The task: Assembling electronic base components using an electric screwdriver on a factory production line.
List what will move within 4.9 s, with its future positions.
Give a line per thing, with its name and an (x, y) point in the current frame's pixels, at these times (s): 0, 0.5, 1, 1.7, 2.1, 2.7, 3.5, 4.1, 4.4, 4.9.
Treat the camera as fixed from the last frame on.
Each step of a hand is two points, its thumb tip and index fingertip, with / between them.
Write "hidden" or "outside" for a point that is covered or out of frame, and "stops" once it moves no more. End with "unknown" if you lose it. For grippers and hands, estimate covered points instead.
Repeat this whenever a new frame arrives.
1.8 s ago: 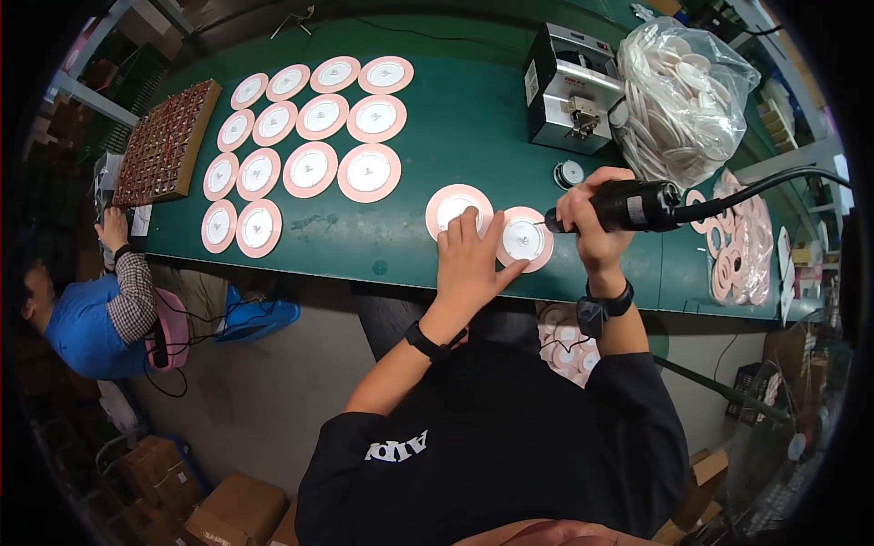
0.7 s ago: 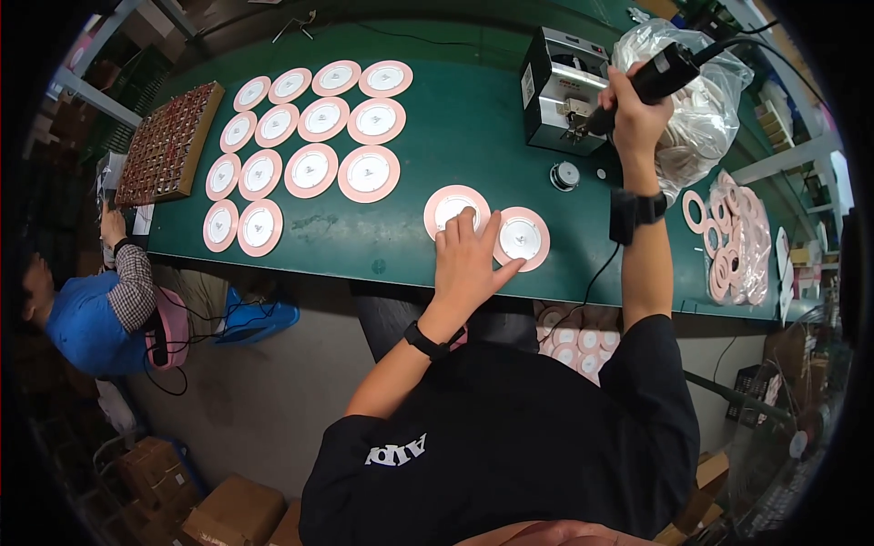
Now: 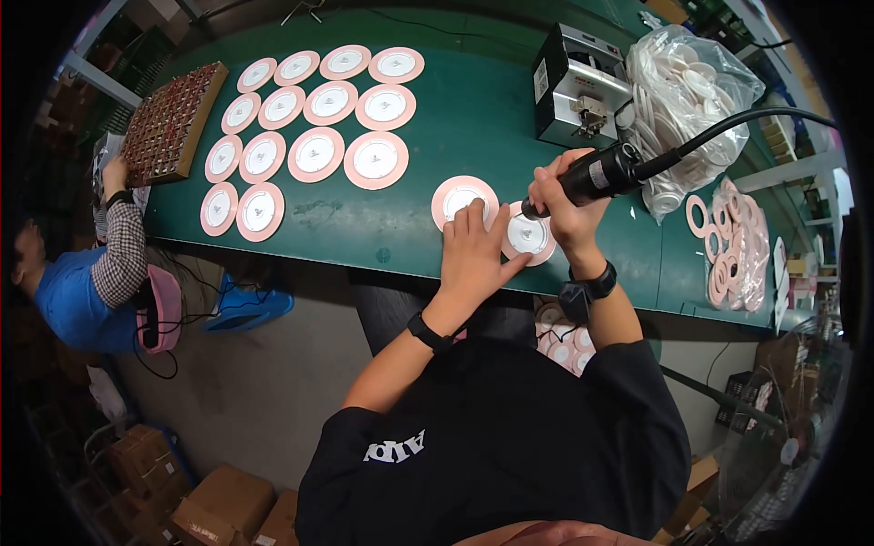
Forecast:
black electric screwdriver: (584, 180) (683, 103) (641, 192) (619, 237) (687, 145) (678, 114) (667, 91) (613, 218) (590, 226) (556, 228)
right hand: (537, 174)/(560, 166) (645, 73)/(659, 74) (608, 169)/(625, 154) (580, 222)/(598, 213) (649, 116)/(668, 99) (642, 84)/(659, 86) (634, 66)/(651, 64) (568, 202)/(591, 175) (545, 215)/(566, 191) (503, 237)/(523, 206)

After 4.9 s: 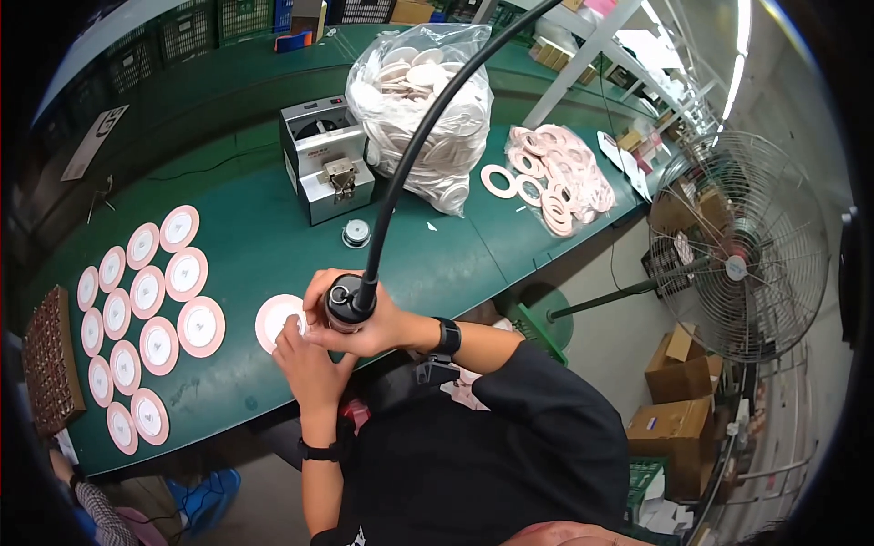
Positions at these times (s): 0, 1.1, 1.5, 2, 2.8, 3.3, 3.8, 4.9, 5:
black electric screwdriver: (347, 302) (362, 305) (354, 309) (363, 278) (469, 293) (364, 117) (367, 242) (390, 151) (378, 124)
pink and white round base: (284, 324) (284, 324) (284, 324) (284, 324) (284, 324) (314, 303) (316, 299) (323, 295) (324, 295)
left hand: (352, 344)/(316, 312) (352, 338)/(322, 320) (354, 346)/(322, 320) (356, 336)/(328, 305) (353, 346)/(335, 320) (330, 332)/(325, 310) (341, 326)/(332, 303) (337, 323)/(337, 303) (333, 326)/(338, 307)
right hand: (312, 337)/(307, 304) (320, 343)/(326, 319) (321, 340)/(322, 315) (361, 310)/(331, 259) (497, 278)/(520, 229) (340, 88)/(356, 76) (349, 224)/(365, 200) (363, 124)/(376, 116) (359, 87)/(373, 82)

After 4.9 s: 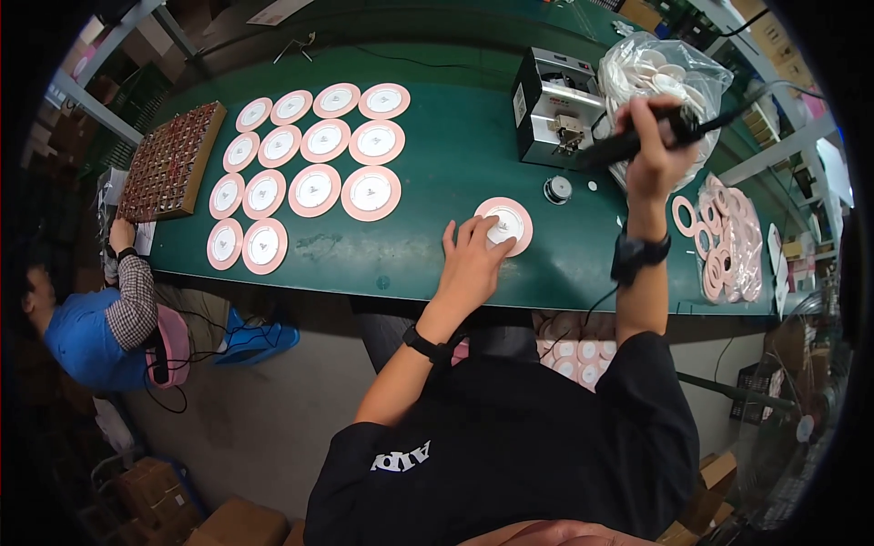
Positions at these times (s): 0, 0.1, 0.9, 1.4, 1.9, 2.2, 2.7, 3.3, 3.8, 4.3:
black electric screwdriver: (639, 139) (634, 110) (588, 193) (580, 179) (634, 106) (621, 114) (582, 181) (573, 179) (622, 94) (598, 190)
left hand: (500, 258)/(510, 241) (495, 259)/(509, 244) (509, 267)/(513, 241) (518, 259)/(517, 227) (496, 254)/(513, 235) (494, 261)/(510, 242) (501, 262)/(510, 241) (518, 250)/(515, 216) (491, 255)/(507, 240) (501, 262)/(512, 240)
right hand: (627, 103)/(639, 103) (630, 70)/(641, 73) (573, 168)/(590, 159) (559, 157)/(574, 149) (627, 66)/(637, 69) (617, 80)/(624, 79) (570, 153)/(582, 146) (558, 151)/(570, 144) (620, 56)/(628, 57) (588, 161)/(601, 155)

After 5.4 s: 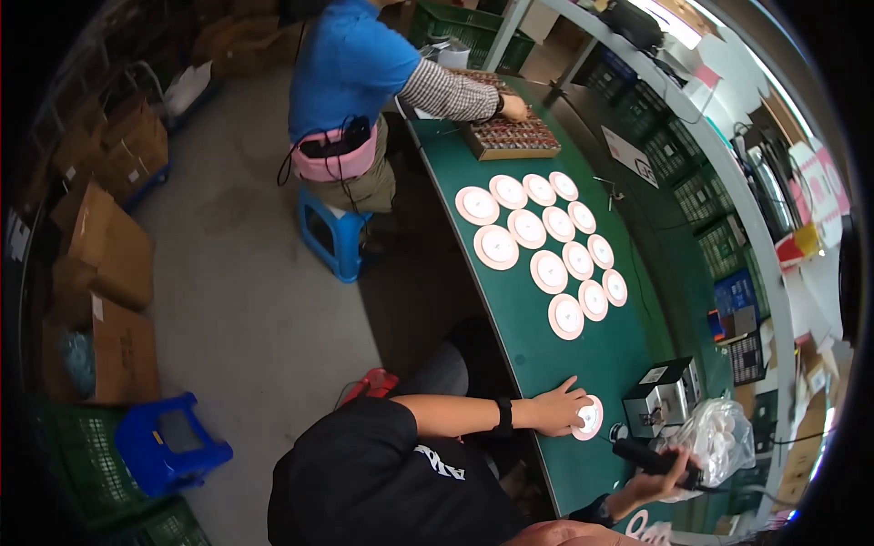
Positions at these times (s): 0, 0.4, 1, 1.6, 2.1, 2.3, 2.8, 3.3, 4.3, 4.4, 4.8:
black electric screwdriver: (655, 464) (626, 516) (611, 545) (607, 528) (602, 500) (603, 488) (641, 470) (643, 472) (707, 425) (704, 419) (662, 457)
pink and white round base: (565, 317) (565, 317) (565, 317) (570, 318) (565, 375) (568, 376) (573, 400) (574, 400) (592, 421) stops
pink and white round base: (549, 272) (549, 272) (549, 272) (549, 270) (550, 329) (553, 329) (564, 353) (565, 354) (583, 376) stops
left hand: (569, 430)/(578, 426) (564, 428)/(578, 418) (560, 424)/(580, 411) (559, 343)/(578, 316) (547, 393)/(566, 364) (552, 395)/(568, 368) (560, 418)/(572, 397) (557, 422)/(572, 404) (556, 425)/(574, 422) stops
right hand: (685, 451)/(688, 452) (658, 518)/(665, 516) outside (621, 537)/(627, 531) (624, 498)/(630, 495) (633, 483)/(638, 480) (665, 472)/(669, 467) (660, 462)/(668, 459) (709, 405)/(715, 408) (704, 402)/(711, 404) (657, 438)/(669, 437)

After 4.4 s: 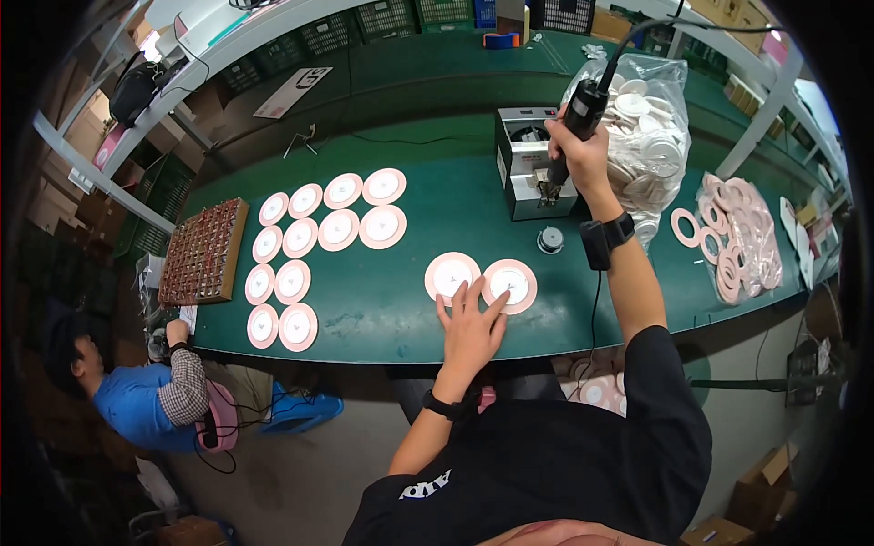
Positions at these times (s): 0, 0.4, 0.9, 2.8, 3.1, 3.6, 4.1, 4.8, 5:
black electric screwdriver: (575, 131) (589, 235) (607, 169) (555, 237) (559, 237) (565, 236) (574, 133) (561, 236) (560, 238)
right hand: (550, 124)/(560, 113) (556, 235)/(566, 212) (570, 161)/(578, 149) (546, 201)/(541, 196) (560, 191)/(555, 196) (566, 193)/(564, 192) (570, 84)/(578, 86) (554, 207)/(561, 205) (553, 209)/(560, 206)

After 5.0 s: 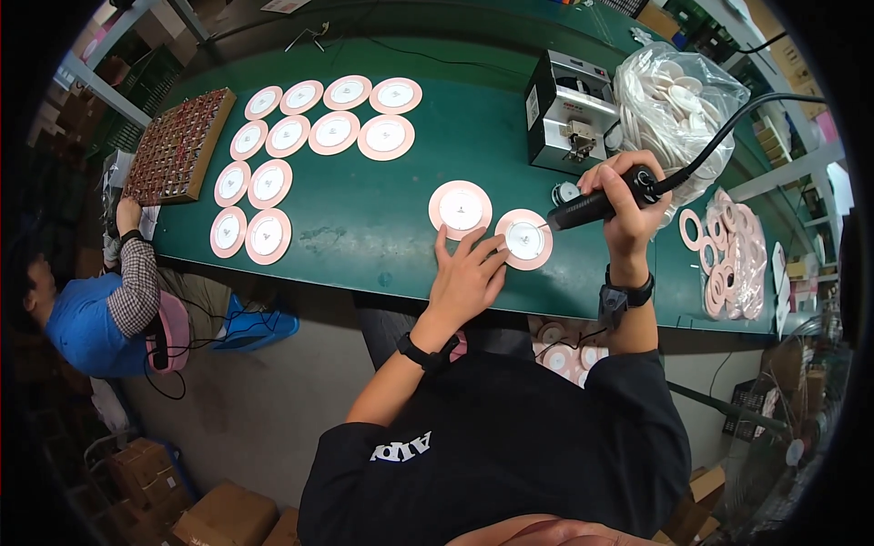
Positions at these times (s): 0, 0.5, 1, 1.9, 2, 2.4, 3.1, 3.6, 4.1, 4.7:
black electric screwdriver: (604, 202) (606, 200) (640, 109) (638, 135) (648, 129) (641, 116) (645, 109) (598, 197) (570, 186) (660, 117)
right hand: (605, 170)/(612, 170) (616, 162)/(618, 164) (649, 59)/(655, 63) (646, 77)/(650, 80) (659, 79)/(662, 82) (657, 71)/(661, 74) (660, 65)/(664, 67) (610, 161)/(616, 159) (566, 147)/(574, 148) (674, 71)/(678, 76)

